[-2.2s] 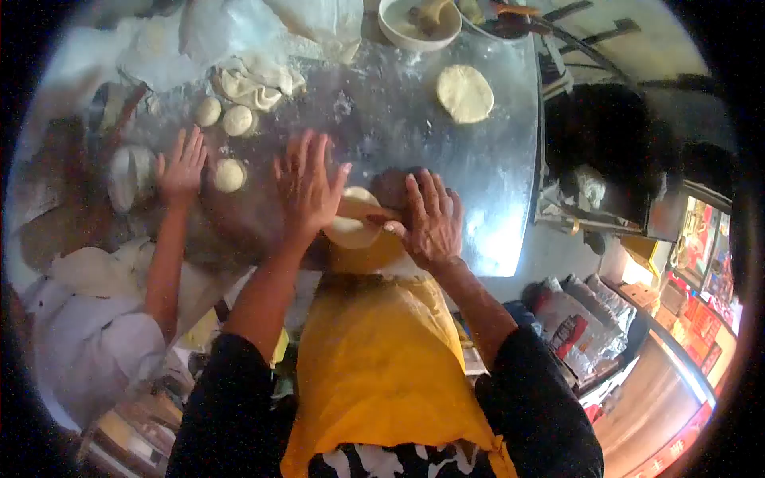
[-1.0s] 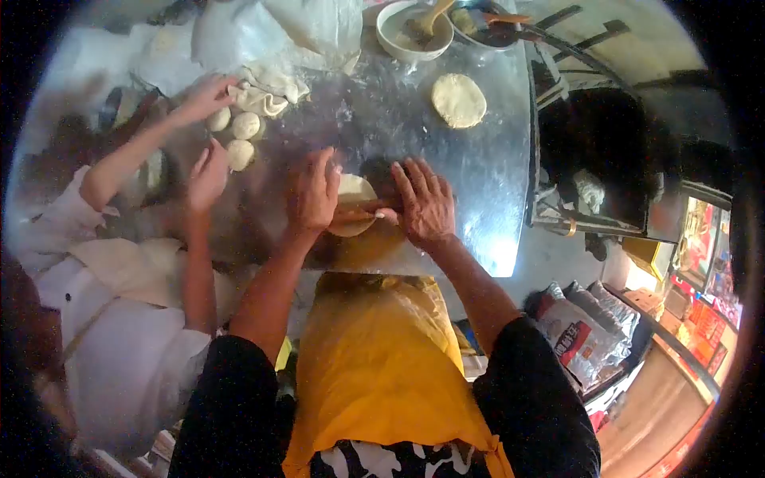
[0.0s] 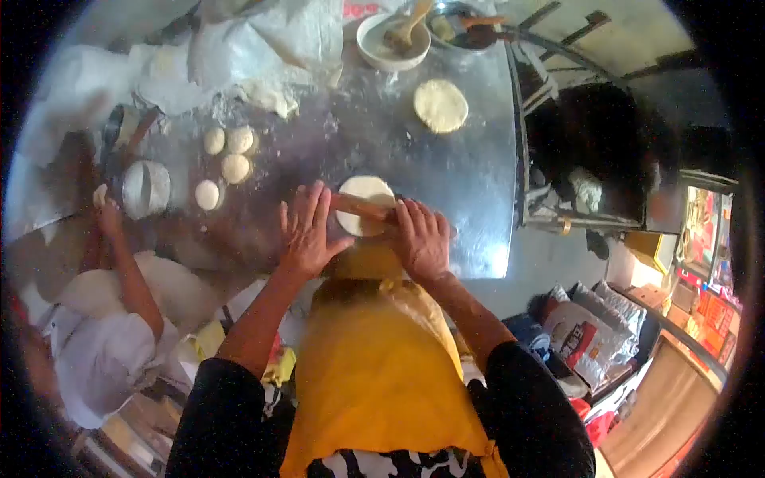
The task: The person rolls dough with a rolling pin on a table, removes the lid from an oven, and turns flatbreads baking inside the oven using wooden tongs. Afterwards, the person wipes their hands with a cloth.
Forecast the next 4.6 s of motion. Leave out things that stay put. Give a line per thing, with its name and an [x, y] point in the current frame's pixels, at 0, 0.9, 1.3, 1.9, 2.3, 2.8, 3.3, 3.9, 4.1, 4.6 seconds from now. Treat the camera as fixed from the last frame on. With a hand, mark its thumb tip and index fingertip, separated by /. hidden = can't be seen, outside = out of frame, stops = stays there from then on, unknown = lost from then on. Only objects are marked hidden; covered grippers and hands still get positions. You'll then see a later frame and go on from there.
wooden rolling pin: [363, 208] [374, 202] [378, 267] [371, 230] [434, 271] [429, 258] [304, 151] stops
flat dough disc: [365, 206] [365, 206] [364, 211] [353, 210] [380, 175] [440, 102] stops
left hand: [345, 234]/[327, 190] [356, 208]/[342, 163] [357, 206]/[351, 191] [338, 216]/[311, 184] [371, 162]/[363, 154] [368, 184]/[366, 180] [371, 326]/[373, 312] [347, 376]/[362, 353] [385, 368]/[393, 351] [417, 320]/[411, 315]
right hand: [402, 233]/[404, 202] [400, 213]/[411, 180] [415, 280]/[414, 260] [406, 247]/[397, 219] [467, 309]/[472, 288] [467, 296]/[472, 272] [408, 324]/[409, 303] [426, 318]/[427, 312] [441, 312]/[443, 308] [553, 257]/[562, 245]

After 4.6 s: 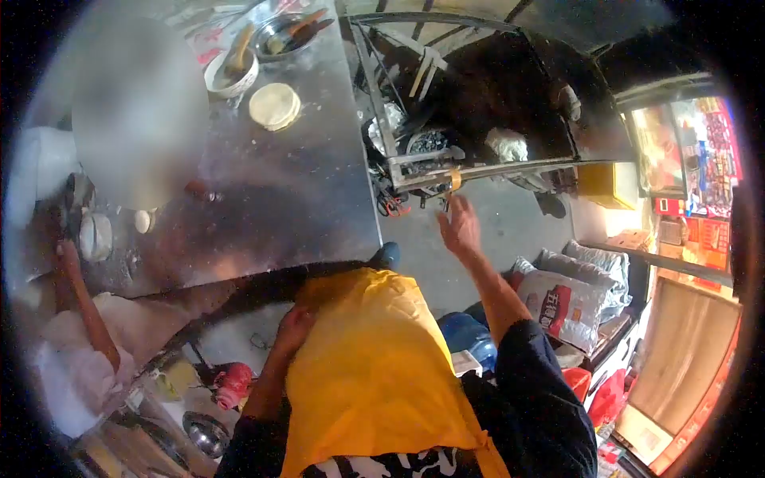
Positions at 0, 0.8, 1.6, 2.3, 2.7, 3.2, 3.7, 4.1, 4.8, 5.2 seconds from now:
wooden tongs: [454, 182] [465, 286] [559, 308] [567, 274] [556, 271] [598, 192] [590, 158] [594, 162] [609, 152] [614, 154]
grey-brown rag: [569, 102] [569, 102] [569, 102] [569, 102] [569, 100] [562, 99] [531, 94] [484, 91] hidden hidden
left hand: [309, 313]/[309, 310] [310, 316]/[309, 315] [479, 273]/[471, 268] [592, 131]/[589, 123] [586, 108]/[585, 104] [580, 105]/[576, 102] [554, 99]/[549, 94] [513, 91]/[504, 86] [457, 144]/[450, 126] [531, 225]/[529, 227]
right hand: [440, 212]/[448, 197] [479, 316]/[481, 323] [548, 324]/[548, 325] [562, 282]/[566, 283] [557, 271]/[557, 283] [599, 202]/[605, 206] [601, 178]/[602, 172] [605, 181]/[603, 178] [623, 173]/[621, 164] [626, 169]/[622, 163]

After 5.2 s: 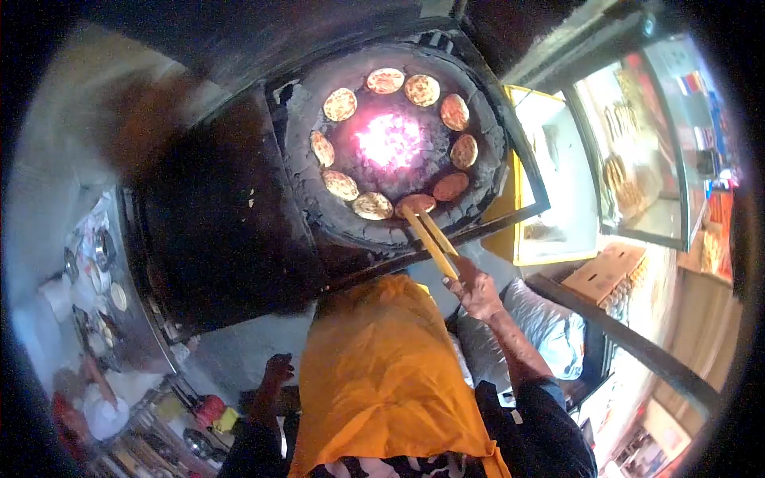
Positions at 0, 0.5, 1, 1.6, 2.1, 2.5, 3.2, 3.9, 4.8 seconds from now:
wooden tongs: [434, 244] [459, 210] [513, 221] [511, 243] [511, 244] [481, 173] [452, 117] [452, 124] [443, 124]
left hand: [278, 361]/[286, 358] [289, 336]/[294, 336] [292, 335]/[294, 336] [297, 324]/[298, 325] [306, 322]/[308, 322] [309, 334]/[308, 330] [308, 369]/[310, 368] [308, 353]/[309, 351] [316, 358]/[314, 356]
right hand: [446, 281]/[455, 259] [478, 247]/[484, 229] [500, 259]/[504, 256] [496, 278]/[503, 270] [499, 278]/[504, 272] [490, 212]/[498, 197] [463, 136]/[468, 136] [477, 152]/[477, 147] [452, 150]/[452, 148]

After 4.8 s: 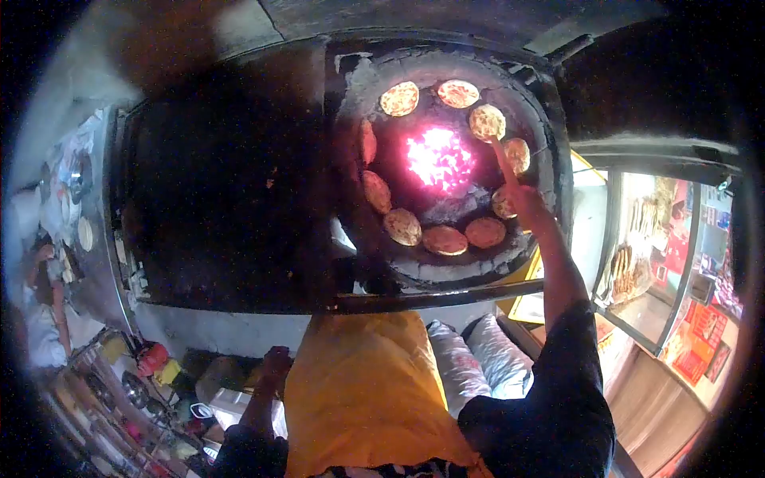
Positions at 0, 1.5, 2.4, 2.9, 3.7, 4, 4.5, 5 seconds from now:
wooden tongs: [507, 170] [596, 167] [425, 371] [408, 389] [417, 384] [422, 371] [461, 361] [370, 395]
grey-brown rag: hidden hidden [133, 233] [133, 214] [167, 205] [261, 190] [329, 197] [329, 197]
left hand: [290, 357]/[288, 353] [284, 341]/[285, 341] [161, 278]/[153, 268] [138, 204]/[142, 202] [170, 200]/[177, 192] [261, 182]/[266, 183] [260, 185]/[249, 183] [322, 218]/[301, 186]
right hand: [505, 201]/[505, 197] [583, 213]/[611, 198] [413, 395]/[415, 387] [391, 413]/[400, 410] [407, 402]/[414, 404] [408, 392]/[413, 389] [447, 383]/[447, 384] [348, 408]/[354, 409]

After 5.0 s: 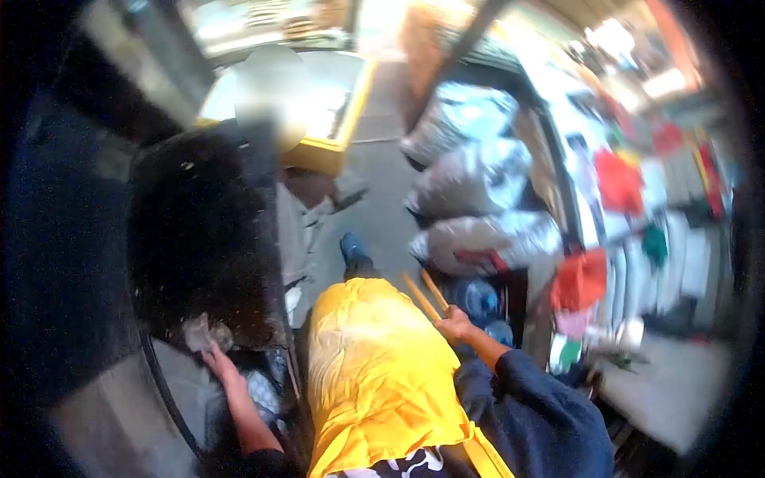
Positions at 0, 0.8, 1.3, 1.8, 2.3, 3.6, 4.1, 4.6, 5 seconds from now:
wooden tongs: [427, 298] [506, 364] [490, 386] [441, 406] [561, 412] [568, 401] [571, 397] [550, 396] [550, 395]
left hand: [212, 341]/[205, 349] [502, 383]/[503, 381] [478, 403]/[477, 401] [434, 420]/[431, 421] [558, 427]/[550, 423] [564, 417]/[566, 404] [564, 415]/[566, 400] [547, 410]/[547, 401] [547, 411]/[548, 399]
right hand: [434, 325]/[447, 315] [502, 399]/[500, 377] [483, 453]/[477, 454] [544, 432]/[550, 432] [562, 429]/[563, 429] [582, 424]/[581, 420] [587, 428]/[588, 423] [577, 418]/[576, 413] [577, 419]/[575, 415]

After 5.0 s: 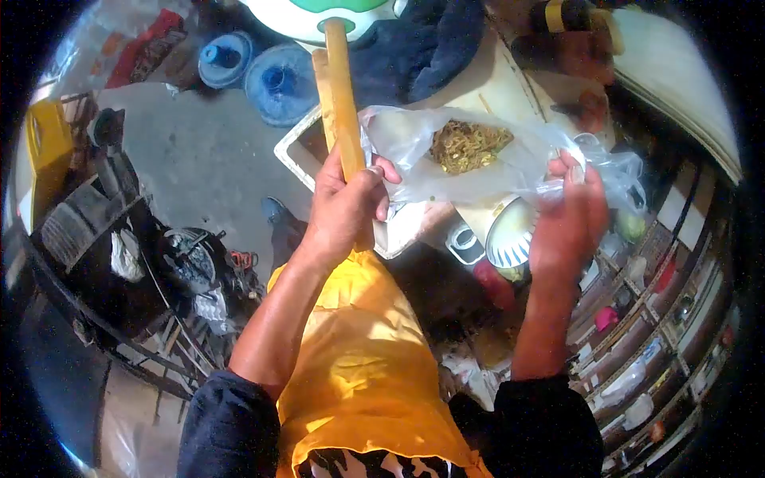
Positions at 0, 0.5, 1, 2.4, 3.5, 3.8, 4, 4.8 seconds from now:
wooden tongs: [341, 114] [529, 187] [386, 217] [235, 268] [86, 225] hidden hidden hidden
clear plastic bag of shredded food: [464, 153] [490, 162] [555, 112] outside [356, 226] outside hidden outside
left hand: [376, 171]/[371, 125] [499, 277]/[524, 243] [378, 298]/[406, 268] [281, 302]/[289, 290] [191, 276]/[203, 245] unknown
right hand: [574, 166]/[565, 149] [489, 221]/[490, 176] [678, 143]/[650, 121] outside [534, 356]/[590, 221] unknown

